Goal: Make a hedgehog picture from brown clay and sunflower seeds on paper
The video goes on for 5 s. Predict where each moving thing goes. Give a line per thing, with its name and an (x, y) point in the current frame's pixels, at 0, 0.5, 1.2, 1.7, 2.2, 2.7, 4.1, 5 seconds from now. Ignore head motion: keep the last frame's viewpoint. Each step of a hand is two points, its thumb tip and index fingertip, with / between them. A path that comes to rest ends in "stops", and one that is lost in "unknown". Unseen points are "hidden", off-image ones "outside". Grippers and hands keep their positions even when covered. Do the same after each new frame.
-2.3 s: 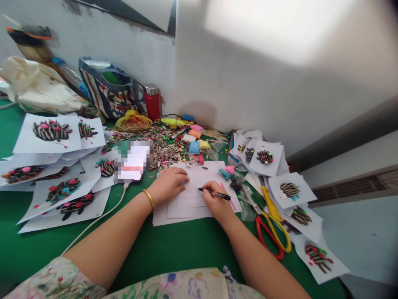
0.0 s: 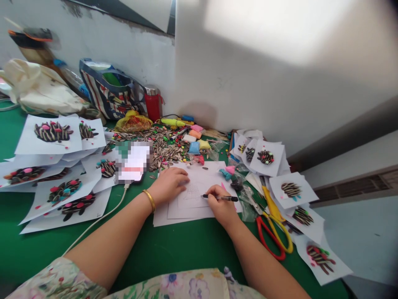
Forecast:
black pen: (220, 198) (221, 197) (214, 191) (215, 192) (216, 193) (218, 193) (220, 195) (223, 195)
right hand: (210, 196)/(207, 197) (211, 195)/(208, 196) (205, 188)/(201, 185) (206, 189)/(202, 186) (207, 190)/(203, 188) (209, 191)/(204, 190) (210, 194)/(206, 194) (214, 194)/(210, 195)

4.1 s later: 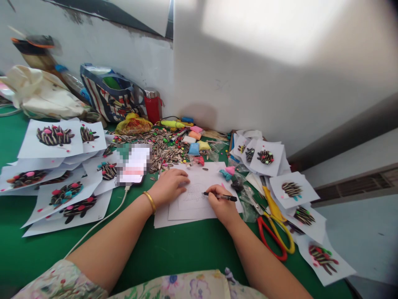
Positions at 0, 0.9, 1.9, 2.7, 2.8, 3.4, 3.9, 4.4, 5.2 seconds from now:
right hand: (210, 195)/(206, 195) (214, 194)/(210, 196) (208, 188)/(204, 185) (209, 189)/(204, 187) (208, 189)/(204, 187) (209, 190)/(205, 189) (210, 191)/(206, 191) (212, 192)/(208, 192) (213, 193)/(209, 193)

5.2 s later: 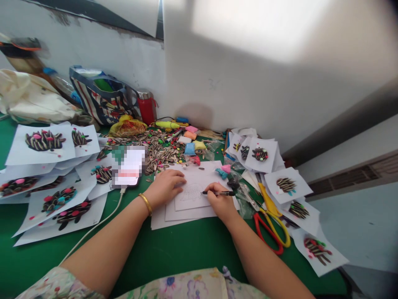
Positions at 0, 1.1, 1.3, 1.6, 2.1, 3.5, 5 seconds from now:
right hand: (209, 192)/(205, 193) (207, 188)/(203, 186) (206, 188)/(201, 185) (206, 189)/(202, 187) (207, 190)/(203, 188) (210, 191)/(206, 191) (210, 190)/(206, 190)

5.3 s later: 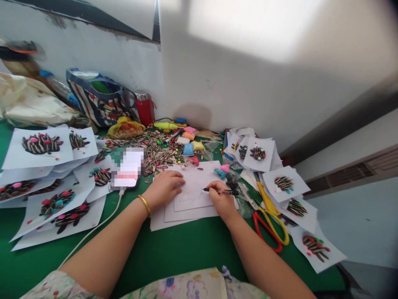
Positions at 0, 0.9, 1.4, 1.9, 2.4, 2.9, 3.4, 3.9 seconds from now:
black pen: (220, 191) (214, 195) (212, 193) (212, 191) hidden hidden hidden hidden
left hand: (181, 189)/(185, 184) (179, 183)/(184, 181) (177, 181)/(183, 178) (178, 174)/(174, 182) (182, 176)/(178, 182) (175, 175)/(180, 173) (175, 175)/(179, 174) (190, 185)/(192, 183)
right hand: (211, 189)/(207, 190) (215, 188)/(207, 180) (215, 189)/(207, 182) (208, 188)/(205, 189) (205, 190)/(201, 188) (199, 185)/(195, 184) (183, 167)/(184, 169) (190, 187)/(188, 186)

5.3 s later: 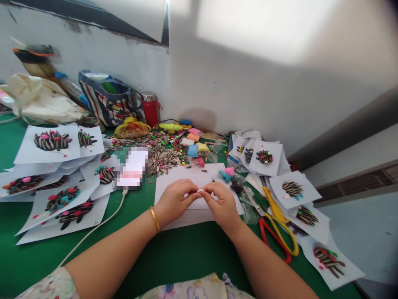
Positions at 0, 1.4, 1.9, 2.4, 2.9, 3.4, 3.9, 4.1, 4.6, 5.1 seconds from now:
right hand: (203, 191)/(200, 193) (199, 198)/(196, 193) (203, 193)/(200, 192) (204, 191)/(203, 194) (204, 191)/(201, 192) (202, 194)/(200, 194) stops

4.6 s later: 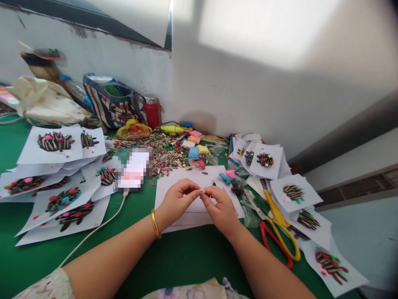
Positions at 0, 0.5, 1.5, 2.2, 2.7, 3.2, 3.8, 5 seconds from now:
right hand: (202, 196)/(199, 197) (202, 197)/(201, 201) (202, 197)/(201, 201) (205, 197)/(199, 186) (200, 199)/(199, 186) (201, 197)/(198, 191) (205, 193)/(206, 198) (206, 193)/(205, 197)

